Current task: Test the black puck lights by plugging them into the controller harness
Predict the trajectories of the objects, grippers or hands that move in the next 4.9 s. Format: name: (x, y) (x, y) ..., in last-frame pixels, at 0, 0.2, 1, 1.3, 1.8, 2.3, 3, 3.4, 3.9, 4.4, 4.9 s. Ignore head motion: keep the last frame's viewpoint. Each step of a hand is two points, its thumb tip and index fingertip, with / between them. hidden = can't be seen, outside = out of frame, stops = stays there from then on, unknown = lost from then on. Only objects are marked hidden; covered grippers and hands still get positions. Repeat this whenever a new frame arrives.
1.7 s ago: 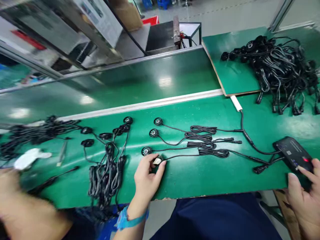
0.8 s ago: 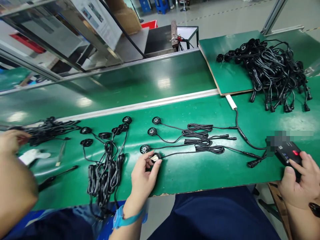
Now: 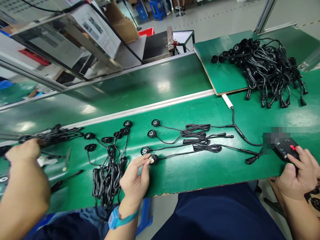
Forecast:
black puck light with cable: (201, 148) (201, 149) (201, 149) (201, 149) (201, 149) (201, 149) (201, 149) (201, 149) (201, 148) (200, 147) (193, 152)
small whitish metal test piece: (151, 160) (153, 160) (144, 153) (144, 153) (144, 153) (144, 153) (147, 152) (146, 148) (151, 154) stops
left hand: (149, 163)/(150, 162) (151, 162)/(152, 162) (141, 154)/(141, 154) (142, 154)/(142, 151) (143, 154)/(143, 152) (142, 154)/(143, 150) (146, 154)/(147, 152) (143, 147)/(141, 145) (254, 161)/(249, 157) (243, 156)/(239, 160) (241, 151)/(241, 150)
right hand: (286, 166)/(286, 156) (286, 166)/(286, 155) (286, 166)/(286, 156) (286, 166)/(286, 156) (287, 167)/(286, 155) (288, 166)/(286, 155) (288, 167)/(287, 155) (284, 163)/(288, 157) (251, 156)/(253, 146) (247, 158)/(249, 157) (256, 155)/(252, 154)

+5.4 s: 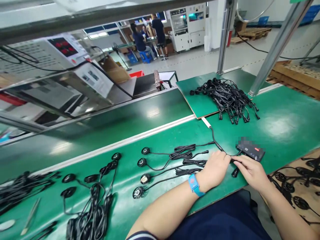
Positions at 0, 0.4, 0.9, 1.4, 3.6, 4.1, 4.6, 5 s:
right hand: (237, 163)/(232, 158) (237, 163)/(231, 158) (236, 163)/(229, 159) (236, 163)/(229, 159) (256, 168)/(256, 159) unknown

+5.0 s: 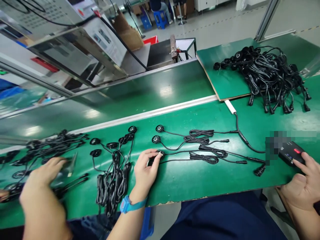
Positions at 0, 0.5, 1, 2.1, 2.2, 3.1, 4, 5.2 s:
black puck light with cable: (211, 151) (205, 148) stops
black puck light with cable: (197, 139) (197, 139) (197, 139) (197, 139) (197, 139) (196, 138) (209, 143) (209, 142)
small whitish metal test piece: (161, 153) (154, 145) (154, 135) (167, 135) stops
left hand: (159, 154)/(158, 154) (152, 146)/(152, 147) (153, 137)/(153, 137) (208, 149)/(209, 143) (238, 157)/(238, 152) (236, 141)/(232, 141) (250, 156)/(245, 155) (250, 155)/(247, 155)
right hand: (298, 176)/(295, 157) (292, 172)/(292, 159) (292, 172)/(292, 160) (283, 167)/(288, 159) (263, 163)/(263, 157) (262, 158)/(258, 155) (259, 159)/(253, 152) (258, 160)/(252, 153)

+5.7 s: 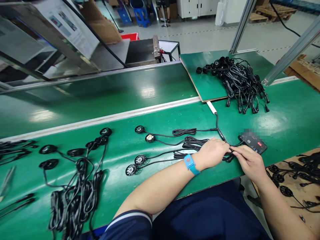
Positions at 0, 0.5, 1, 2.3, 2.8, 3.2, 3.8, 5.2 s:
left hand: (228, 151)/(225, 153) (231, 150)/(225, 154) (230, 151)/(226, 153) (157, 139)/(151, 138) stops
right hand: (236, 154)/(230, 148) (235, 154)/(229, 148) (235, 154)/(229, 149) (252, 161)/(257, 155) (254, 160)/(257, 152) stops

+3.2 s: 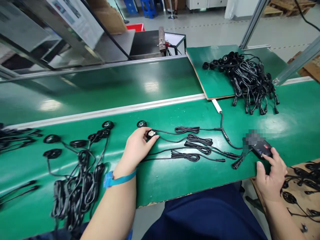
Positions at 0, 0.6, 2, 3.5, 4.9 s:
small whitish metal test piece: (151, 133) (151, 133) (151, 133) (149, 131) (142, 121)
left hand: (158, 136)/(152, 132) (158, 136)/(153, 132) (158, 136)/(152, 132) (147, 130)/(148, 130) (142, 121)/(143, 121)

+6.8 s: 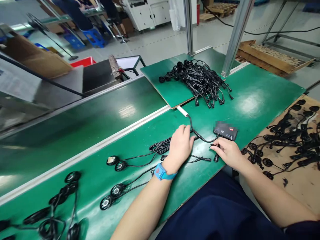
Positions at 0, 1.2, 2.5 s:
black puck light with cable: (160, 145) (174, 143) hidden
left hand: (194, 137)/(193, 132) (205, 144)/(206, 146) unknown
right hand: (211, 147)/(212, 147) (213, 146)/(208, 144) (234, 145)/(233, 139)

